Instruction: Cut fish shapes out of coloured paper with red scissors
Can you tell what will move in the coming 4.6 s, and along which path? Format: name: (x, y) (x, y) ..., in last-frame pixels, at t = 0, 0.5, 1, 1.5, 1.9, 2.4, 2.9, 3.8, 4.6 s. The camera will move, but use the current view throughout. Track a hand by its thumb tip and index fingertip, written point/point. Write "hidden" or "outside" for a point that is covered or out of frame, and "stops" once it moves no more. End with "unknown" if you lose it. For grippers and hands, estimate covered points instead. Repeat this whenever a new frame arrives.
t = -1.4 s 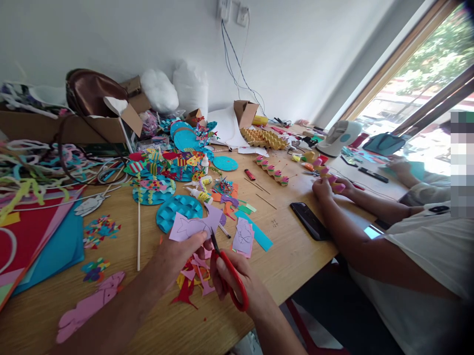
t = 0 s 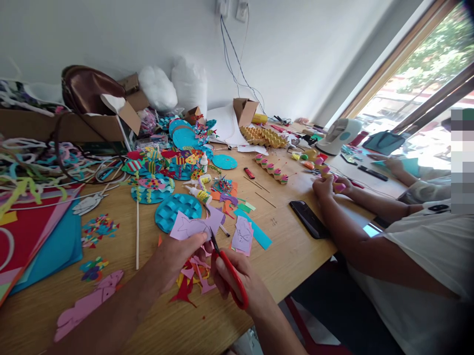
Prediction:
purple paper with fish outline: (195, 228) (195, 228) (194, 229) (194, 230) (194, 231) (194, 233) (194, 234) (196, 233) (201, 237)
left hand: (210, 233)/(211, 242) (209, 235)/(210, 242) (209, 237)/(209, 247) (209, 236)/(209, 242) (211, 239)/(211, 244) (208, 243)/(207, 250) (208, 240)/(207, 247) (210, 235)/(209, 240) (212, 236)/(210, 250)
right hand: (214, 255)/(217, 279) (213, 254)/(222, 281) (213, 256)/(219, 282) (210, 265)/(227, 286) (208, 265)/(225, 286) (208, 271)/(225, 288) (208, 270)/(225, 289) (214, 263)/(218, 288) (217, 262)/(205, 283)

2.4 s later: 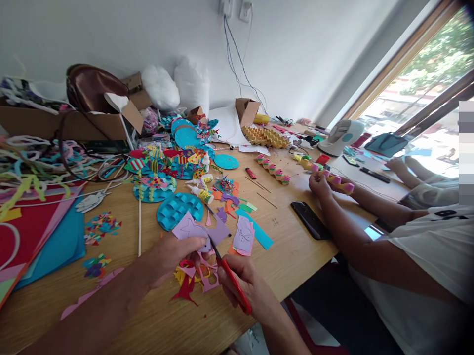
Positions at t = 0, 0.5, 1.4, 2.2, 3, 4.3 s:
left hand: (210, 242)/(209, 248) (210, 239)/(209, 245) (213, 234)/(211, 239) (214, 235)/(212, 249) (214, 237)/(209, 251) (213, 243)/(211, 246)
right hand: (210, 270)/(227, 287) (210, 269)/(227, 288) (216, 262)/(219, 287) (219, 261)/(207, 282) (220, 261)/(215, 285) (221, 269)/(224, 292)

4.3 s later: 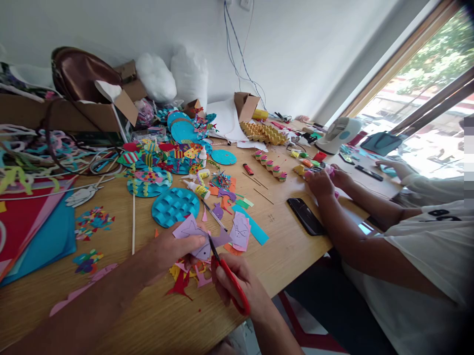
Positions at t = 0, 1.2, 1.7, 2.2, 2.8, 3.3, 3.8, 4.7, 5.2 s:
red-handled scissors: (224, 270) (224, 275) (223, 275) (214, 272) (210, 223) (213, 206) (210, 245) (214, 251) (214, 252)
purple paper with fish outline: (195, 235) (192, 239) (193, 241) (182, 239) (182, 226) (183, 205) (181, 207) (181, 211) (182, 212)
left hand: (209, 239)/(207, 242) (203, 247)/(207, 249) (205, 246)/(206, 249) (197, 247)/(190, 256) (197, 237)/(187, 235) (197, 208)/(195, 208) (193, 210)/(185, 219) (196, 219)/(191, 225) (195, 220)/(192, 227)
right hand: (216, 265)/(218, 287) (213, 271)/(217, 291) (212, 271)/(217, 291) (207, 270)/(213, 294) (185, 236)/(201, 227) (190, 213)/(199, 209) (198, 233)/(204, 257) (195, 248)/(215, 268) (194, 253)/(214, 267)

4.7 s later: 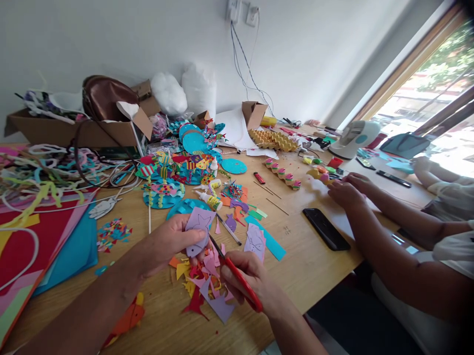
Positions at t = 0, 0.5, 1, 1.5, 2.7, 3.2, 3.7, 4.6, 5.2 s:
purple paper with fish outline: (199, 229) (199, 229) (200, 230) (199, 231) (202, 233) (202, 233) (202, 233) (210, 236) (209, 238)
left hand: (214, 237)/(209, 243) (213, 237)/(210, 245) (214, 239)/(207, 247) (214, 240)/(205, 246) (218, 242)/(209, 247) (218, 244)/(209, 249) (217, 244)/(210, 250) (224, 239)/(216, 245) (222, 242)/(215, 247)
right hand: (214, 267)/(233, 289) (212, 272)/(232, 288) (215, 273)/(234, 287) (214, 274)/(233, 289) (217, 274)/(235, 290) (218, 271)/(236, 291) (217, 273)/(235, 291) (228, 270)/(228, 289) (225, 268)/(226, 289)

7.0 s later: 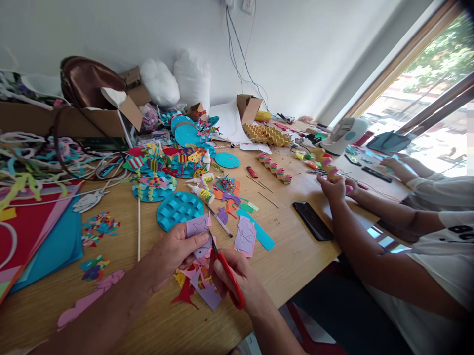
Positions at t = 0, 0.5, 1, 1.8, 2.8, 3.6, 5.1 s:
red-handled scissors: (224, 265) (237, 240) (234, 232) (225, 243) (214, 262) stops
purple paper with fish outline: (199, 234) (201, 233) (202, 235) (190, 228) (183, 226) (186, 229) (194, 224)
left hand: (215, 235)/(207, 241) (216, 238)/(210, 239) (215, 238)/(215, 234) (206, 233)/(203, 241) (197, 229)/(193, 243) (203, 232)/(190, 247) (203, 225)/(203, 231)
right hand: (205, 259)/(215, 281) (218, 245)/(224, 242) (212, 241)/(220, 232) (210, 239)/(217, 247) (197, 259)/(207, 276) (205, 264)/(210, 281) (201, 251)/(208, 274)

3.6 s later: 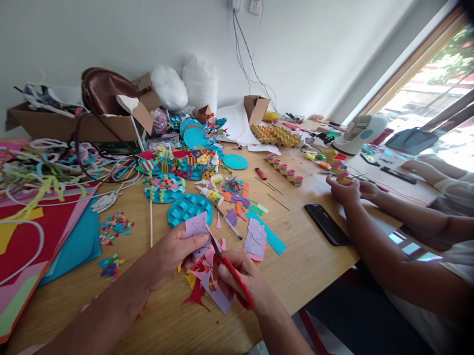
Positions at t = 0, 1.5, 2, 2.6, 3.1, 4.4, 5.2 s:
purple paper with fish outline: (198, 231) (205, 226) (207, 225) (208, 225) (207, 227) (203, 229) (206, 230)
left hand: (214, 235)/(202, 249) (215, 227)/(214, 233) (213, 225)/(216, 233) (213, 226)/(215, 234) (213, 228)/(212, 237) (213, 232)/(205, 243) (217, 229)/(213, 228)
right hand: (218, 267)/(222, 284) (212, 253)/(220, 277) (213, 251)/(218, 276) (219, 251)/(217, 277) (219, 253)/(221, 280) (214, 263)/(232, 284) (214, 257)/(220, 282)

